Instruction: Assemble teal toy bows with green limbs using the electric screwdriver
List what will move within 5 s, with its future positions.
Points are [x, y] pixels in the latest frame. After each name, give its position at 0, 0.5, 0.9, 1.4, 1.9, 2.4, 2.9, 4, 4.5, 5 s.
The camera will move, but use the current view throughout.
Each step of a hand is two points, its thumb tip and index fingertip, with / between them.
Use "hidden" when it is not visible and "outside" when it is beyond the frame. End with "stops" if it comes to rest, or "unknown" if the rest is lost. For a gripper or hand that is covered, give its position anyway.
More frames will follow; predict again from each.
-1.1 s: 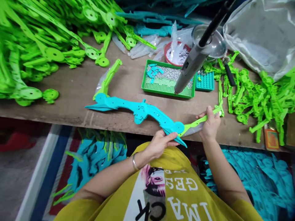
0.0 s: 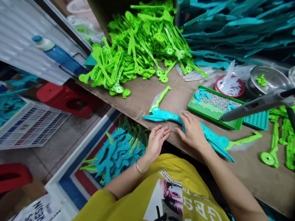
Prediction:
teal toy bow with green limbs: [190, 125] [188, 128] [189, 134] [197, 135] [197, 129] [196, 127] [198, 128] [110, 155] hidden hidden
left hand: [165, 128]/[162, 127] [160, 121]/[163, 121] [166, 129]/[168, 128] [169, 130]/[167, 129] [161, 114]/[165, 115] [183, 128]/[180, 121] [180, 122]/[190, 115] [108, 154]/[108, 153] unknown
right hand: [178, 127]/[179, 117] [181, 129]/[176, 122] [153, 108]/[158, 107] [143, 119]/[151, 113] [215, 141]/[216, 130] [219, 143]/[218, 136] [234, 142]/[227, 136] [215, 183]/[214, 185] [203, 167]/[201, 166] [282, 172]/[281, 168]

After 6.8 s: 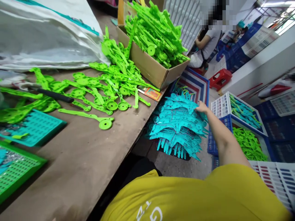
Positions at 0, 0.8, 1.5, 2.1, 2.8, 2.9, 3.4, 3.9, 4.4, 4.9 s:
bunch of teal bow shells: [181, 103] [189, 98] [125, 54] [123, 59] stops
bunch of teal bow shells: hidden hidden hidden hidden [173, 117] [173, 117] [173, 120] [174, 114] [138, 76] [101, 64]
right hand: [194, 111]/[198, 102] [207, 103]/[209, 97] [132, 68]/[138, 65] [137, 74]/[142, 62] [187, 129]/[187, 122] [186, 128]/[186, 118] [186, 127]/[184, 119] [197, 119]/[194, 112] [173, 93]/[172, 84] [121, 76]/[122, 70]

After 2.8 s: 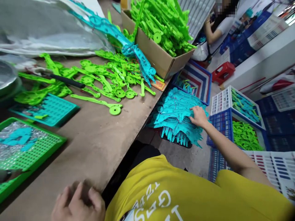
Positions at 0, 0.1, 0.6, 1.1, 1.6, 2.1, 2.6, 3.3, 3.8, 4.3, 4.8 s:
bunch of teal bow shells: [177, 106] [177, 106] [176, 109] [178, 103] [146, 63] [109, 51] [111, 51] [116, 64] stops
teal bow half shell with wires: hidden hidden hidden hidden hidden hidden hidden [110, 51] [125, 91] [62, 144] [75, 174]
thin red and blue wire: hidden hidden hidden hidden hidden hidden hidden hidden hidden [169, 118] [155, 155]
right hand: [189, 118]/[189, 112] [188, 118]/[188, 109] [188, 117]/[186, 109] [199, 108]/[196, 102] [178, 82]/[177, 73] [127, 64]/[128, 57] [126, 48]/[126, 44] [145, 46]/[132, 24] [108, 47]/[104, 41] [57, 114]/[55, 120] [60, 171]/[55, 171]

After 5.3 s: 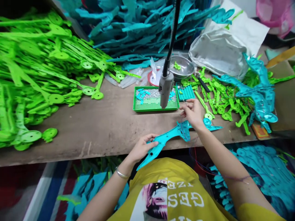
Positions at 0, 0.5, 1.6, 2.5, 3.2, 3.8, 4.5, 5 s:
teal bow half shell with wires: [183, 130] [174, 126] [158, 129] stops
thin red and blue wire: [233, 179] [198, 138] [180, 141] stops
left hand: [161, 143]/[161, 139] [150, 138]/[150, 132] [140, 141]/[139, 130] stops
right hand: [182, 105]/[186, 102] [197, 156]/[188, 156] [192, 106]/[188, 105] [181, 89]/[181, 91] [174, 119]/[173, 119] [173, 122]/[172, 123] [178, 88]/[177, 89] [176, 114]/[175, 114]

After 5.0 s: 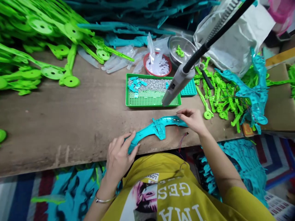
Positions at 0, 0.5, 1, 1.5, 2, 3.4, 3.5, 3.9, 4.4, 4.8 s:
thin red and blue wire: [181, 141] [181, 141] [181, 141] [181, 141] [181, 141] [184, 136] [183, 136] [183, 136] [174, 142] [174, 142]
left hand: [137, 143]/[137, 132] [137, 143]/[137, 132] [137, 143]/[137, 132] [137, 143]/[136, 132] [139, 143]/[137, 130] [177, 147]/[173, 144] [177, 146]/[173, 144] [177, 147]/[174, 143] [160, 144]/[161, 133] [155, 135]/[154, 124]
right hand: [179, 113]/[177, 112] [176, 120]/[174, 120] [177, 120]/[174, 119] [174, 123]/[171, 120] [196, 135]/[192, 131] [193, 132]/[193, 128] [193, 133]/[192, 127] [190, 136]/[191, 129] [187, 129]/[185, 127] [180, 119]/[178, 120]

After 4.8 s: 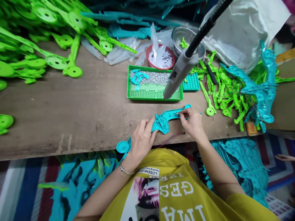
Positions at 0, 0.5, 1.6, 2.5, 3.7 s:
teal bow half shell with wires: [161, 122] [163, 121] [162, 121] [162, 121] [151, 118]
left hand: [155, 129]/[154, 118] [159, 128]/[158, 120] [157, 128]/[156, 118] [157, 127]/[156, 117] [141, 122]/[142, 118]
right hand: [181, 114]/[179, 115] [182, 110]/[181, 112] [181, 110]/[179, 112] [180, 111]/[178, 112] [191, 118]/[192, 114]

